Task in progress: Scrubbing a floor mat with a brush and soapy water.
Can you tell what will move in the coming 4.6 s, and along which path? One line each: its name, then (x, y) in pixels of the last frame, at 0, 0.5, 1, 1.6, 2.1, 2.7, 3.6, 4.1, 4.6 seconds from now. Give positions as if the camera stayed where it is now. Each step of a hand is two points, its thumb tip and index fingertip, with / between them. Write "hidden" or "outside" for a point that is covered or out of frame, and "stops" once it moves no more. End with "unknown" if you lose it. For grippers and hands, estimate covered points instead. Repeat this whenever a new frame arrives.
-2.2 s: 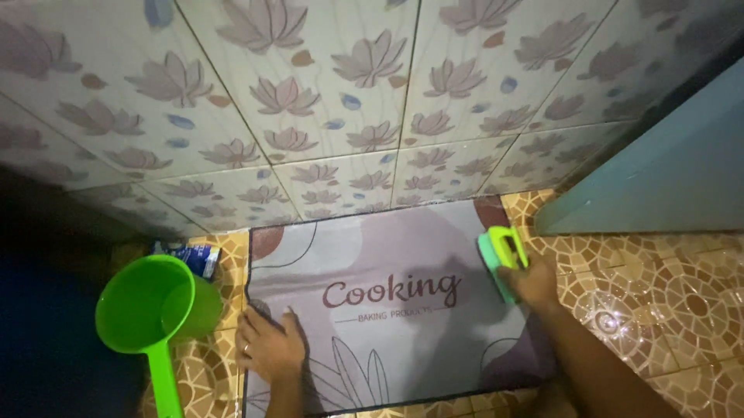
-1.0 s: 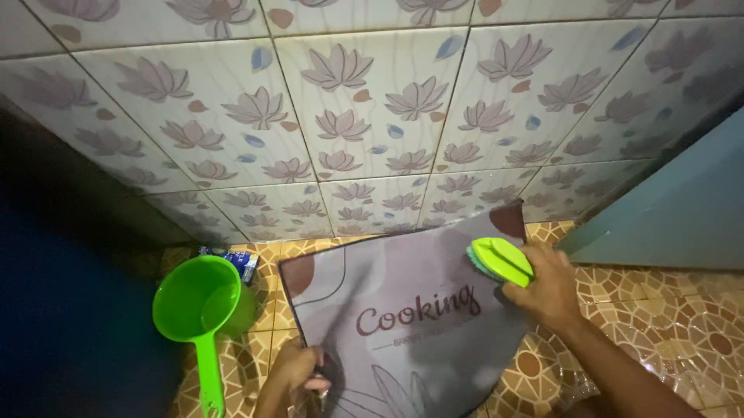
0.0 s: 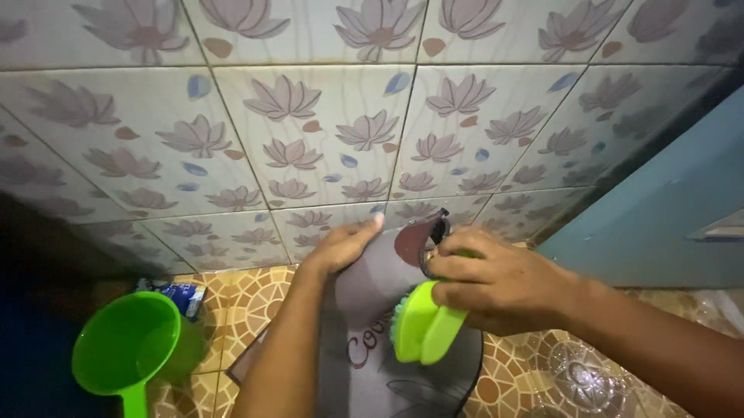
gray Cooking floor mat: (389, 331) (396, 316) (345, 323) (340, 320) (343, 338) (370, 344) (375, 347) (366, 326) (358, 325)
lime green scrub brush: (428, 322) (439, 222) (373, 258) (391, 323) (398, 345) (456, 350) (448, 296) (410, 250) (393, 302)
left hand: (377, 219)/(369, 233) (315, 229)/(310, 228) (270, 260)/(269, 263) (314, 285)/(272, 257) (264, 348)/(231, 345) (264, 406)/(254, 399) (302, 311)/(299, 309) (302, 289)/(277, 260) (339, 311)/(321, 280)
right hand: (462, 306)/(438, 291) (471, 245)/(440, 201) (399, 270)/(375, 238) (392, 351)/(403, 332) (400, 349)/(406, 349) (443, 338)/(449, 327) (460, 316)/(458, 277) (426, 268)/(422, 229) (407, 317)/(405, 281)

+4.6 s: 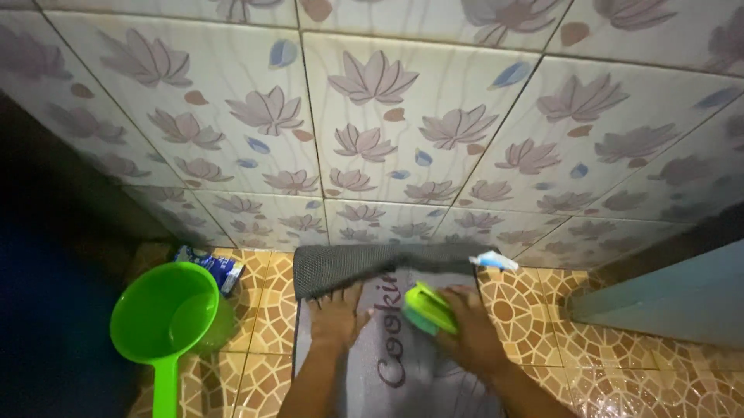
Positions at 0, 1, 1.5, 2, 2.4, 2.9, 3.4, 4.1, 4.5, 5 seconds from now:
gray Cooking floor mat: (395, 331) (397, 342) (389, 340) (399, 344) (383, 343) stops
lime green scrub brush: (430, 310) (436, 296) (413, 290) (516, 304) (427, 291) (413, 284) (417, 319) (403, 326) stops
blue detergent sachet: (214, 267) (214, 267) (214, 267) (214, 267) (214, 267) (214, 267) (214, 267) (214, 267) (214, 267) (237, 257)
left hand: (370, 309)/(355, 274) (361, 299)/(353, 266) (372, 306)/(359, 279) (359, 327)/(343, 292) (349, 339)/(343, 316) (345, 321)/(325, 282) (345, 341)/(323, 309) (310, 360)/(282, 335) (305, 359)/(280, 333) (306, 356)/(280, 328)
right hand: (442, 328)/(446, 290) (443, 320)/(450, 275) (417, 310)/(424, 285) (499, 319)/(514, 279) (428, 314)/(451, 273) (414, 305)/(421, 270) (427, 339)/(437, 298) (257, 295)/(260, 271) (242, 268)/(240, 240) (256, 262)/(261, 255)

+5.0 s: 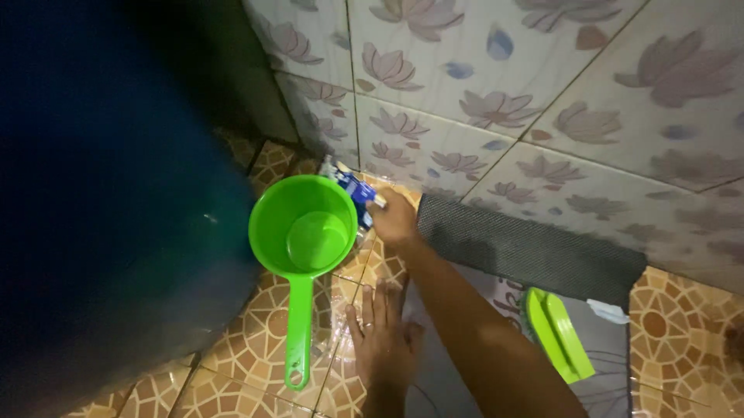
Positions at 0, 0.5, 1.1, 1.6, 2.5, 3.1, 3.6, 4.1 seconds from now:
blue detergent sachet: (355, 192) (482, 321) (602, 339) (569, 365) (583, 376) (587, 361) (606, 371) (601, 378)
left hand: (413, 324)/(392, 285) (415, 326)/(390, 290) (412, 328)/(390, 293) (412, 328)/(389, 293) (473, 347)/(469, 309) stops
right hand: (369, 202)/(373, 196) (471, 345)/(474, 316) (591, 340)/(590, 326) (565, 364)/(562, 357) (579, 379)/(596, 388) (581, 365)/(598, 375) (599, 367)/(596, 351) (625, 402)/(590, 339)

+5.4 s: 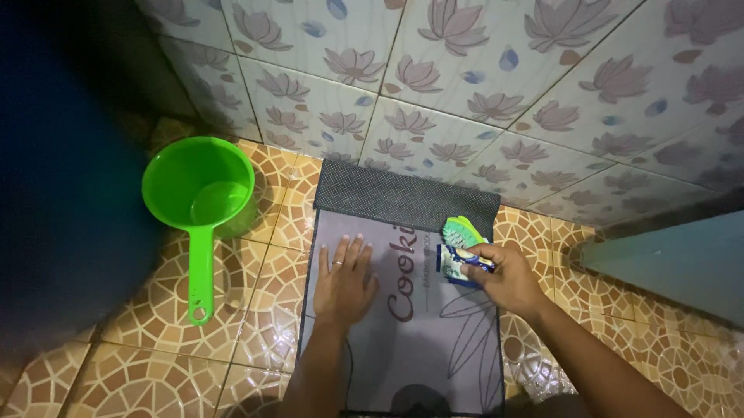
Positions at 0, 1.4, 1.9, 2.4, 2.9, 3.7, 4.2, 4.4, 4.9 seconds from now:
lime green scrub brush: (464, 236) (464, 236) (464, 236) (464, 236) (464, 236) (460, 255) (449, 264) (431, 281) (530, 255)
blue detergent sachet: (465, 266) (486, 285) (461, 276) (405, 225) (292, 153) (292, 188) stops
right hand: (461, 270)/(457, 261) (474, 300)/(491, 263) (476, 267)/(469, 257) (418, 224)/(422, 216) (317, 154)/(314, 143) (447, 287)/(462, 259) (407, 281)/(423, 273) (394, 306)/(413, 283) (484, 271)/(511, 252)

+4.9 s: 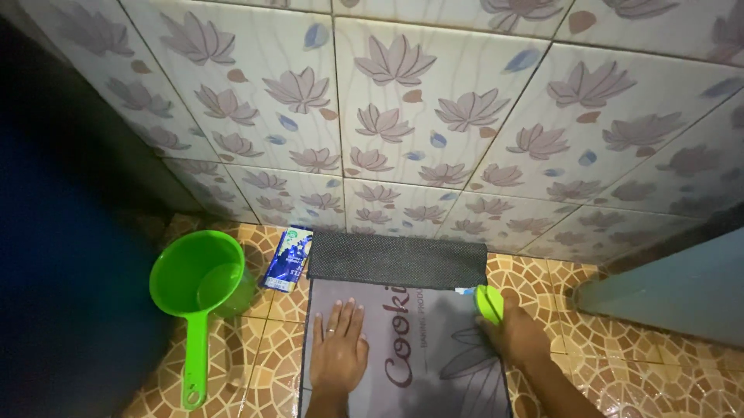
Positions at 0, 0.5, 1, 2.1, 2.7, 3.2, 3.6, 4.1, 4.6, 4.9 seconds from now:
lime green scrub brush: (489, 305) (391, 341) (430, 314) (418, 331) (422, 332) (376, 339) (503, 320) (402, 324) (368, 335) (472, 316)
left hand: (360, 335)/(358, 306) (358, 332)/(357, 301) (358, 330)/(355, 297) (367, 317)/(357, 291) (366, 333)/(357, 301) (359, 333)/(351, 300) (356, 330)/(351, 302) (354, 330)/(348, 301) (350, 330)/(341, 302) (346, 328)/(331, 301)
right hand: (478, 318)/(504, 296) (388, 363)/(404, 337) (424, 328)/(448, 316) (410, 341)/(436, 337) (413, 342)/(440, 335) (376, 351)/(394, 308) (497, 332)/(515, 297) (410, 347)/(423, 307) (376, 358)/(385, 315) (478, 330)/(489, 295)

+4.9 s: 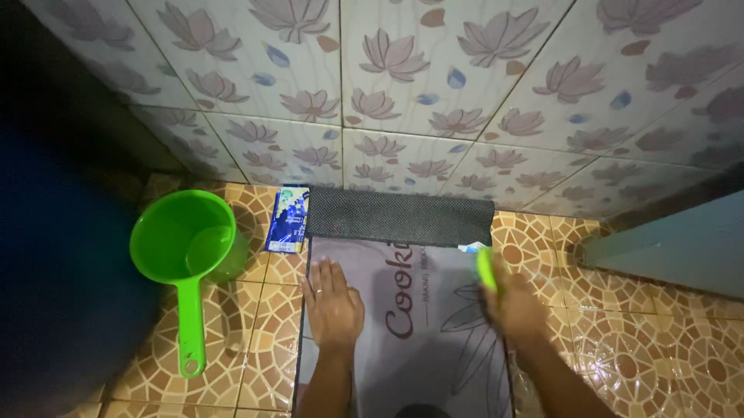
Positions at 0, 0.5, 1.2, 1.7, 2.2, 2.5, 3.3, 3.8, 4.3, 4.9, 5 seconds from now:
lime green scrub brush: (487, 269) (329, 291) (323, 279) (433, 247) (436, 257) (447, 252) (414, 259) (466, 258) (328, 277) (453, 267) (388, 279)
left hand: (347, 286)/(331, 260) (322, 310)/(303, 286) (320, 310)/(308, 286) (323, 314)/(310, 287) (322, 313)/(309, 285) (322, 312)/(309, 285) (320, 312)/(307, 286) (322, 313)/(306, 285) stops
right hand: (481, 285)/(493, 250) (325, 314)/(335, 272) (326, 301)/(332, 260) (418, 269)/(435, 233) (431, 279)/(443, 241) (436, 269)/(450, 240) (406, 288)/(417, 254) (457, 284)/(468, 246) (327, 305)/(329, 265) (440, 295)/(454, 260) (390, 304)/(404, 278)

